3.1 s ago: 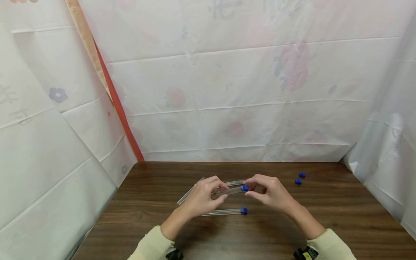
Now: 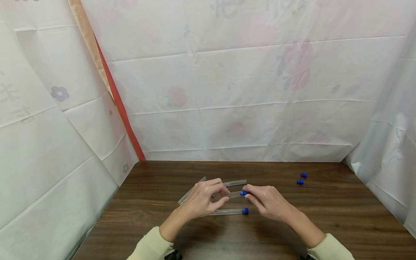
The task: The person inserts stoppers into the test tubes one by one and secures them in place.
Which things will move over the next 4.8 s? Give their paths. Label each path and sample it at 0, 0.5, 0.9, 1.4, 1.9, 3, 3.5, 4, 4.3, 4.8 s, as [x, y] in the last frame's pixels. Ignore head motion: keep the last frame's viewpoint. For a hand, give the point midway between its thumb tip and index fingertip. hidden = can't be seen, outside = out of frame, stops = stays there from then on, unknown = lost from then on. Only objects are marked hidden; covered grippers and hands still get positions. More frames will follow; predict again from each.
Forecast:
right hand: [239, 197] [242, 198] [243, 191] [245, 188] [240, 195] [241, 197] [240, 199] [240, 201] stops

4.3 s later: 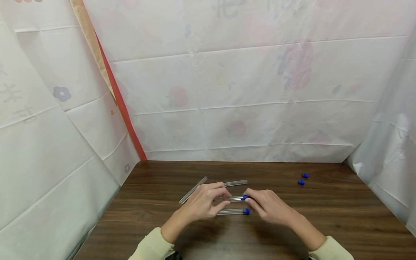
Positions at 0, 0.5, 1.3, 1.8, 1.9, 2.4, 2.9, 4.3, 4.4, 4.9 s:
right hand: [241, 203] [242, 202] [243, 193] [239, 199] [239, 199] [238, 200] [239, 201] [239, 199] stops

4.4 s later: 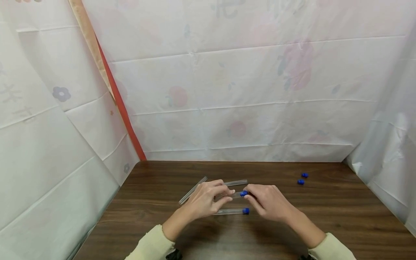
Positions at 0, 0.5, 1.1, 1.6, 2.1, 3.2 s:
left hand: [227, 200] [227, 200] [227, 200] [227, 200] [223, 199] [212, 198]
right hand: [239, 198] [241, 196] [240, 198] [240, 199] [242, 198] [249, 190]

